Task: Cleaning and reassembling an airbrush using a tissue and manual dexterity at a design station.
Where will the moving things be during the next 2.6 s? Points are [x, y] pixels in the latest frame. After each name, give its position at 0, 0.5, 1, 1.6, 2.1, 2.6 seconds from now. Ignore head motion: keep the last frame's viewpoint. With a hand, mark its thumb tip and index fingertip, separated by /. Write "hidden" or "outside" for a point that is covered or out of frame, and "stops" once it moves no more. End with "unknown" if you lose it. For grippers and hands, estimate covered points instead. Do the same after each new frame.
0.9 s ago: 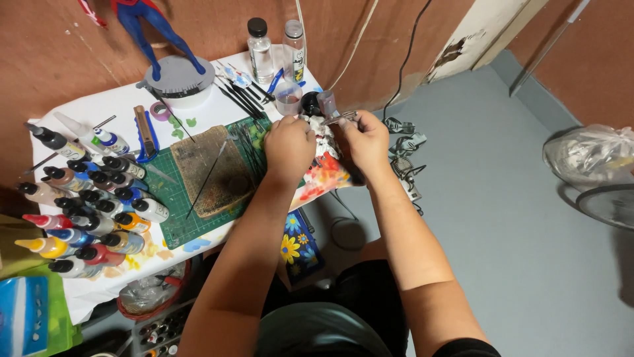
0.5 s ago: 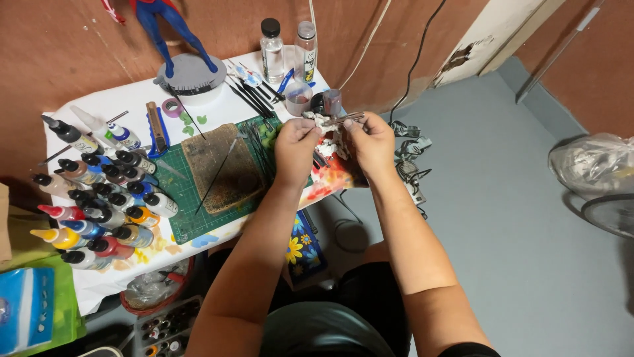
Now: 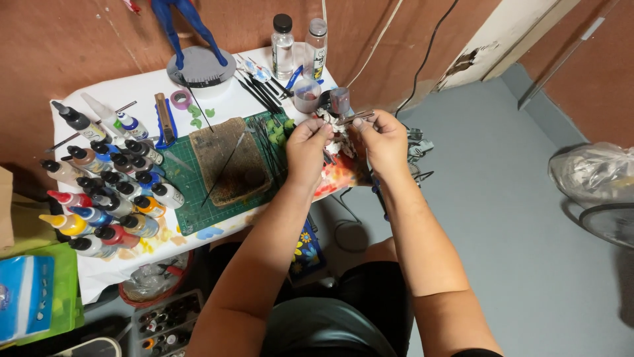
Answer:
left hand: [328, 125]/[326, 124] [324, 125]/[324, 124] [322, 119]/[319, 120] [332, 127]/[332, 125] [330, 125]/[327, 117] [341, 128]/[338, 134]
right hand: [358, 120]/[358, 120] [352, 121]/[353, 123] [351, 118]/[353, 121] [353, 121]/[353, 123] [356, 125]/[356, 127] [358, 127]/[364, 138]

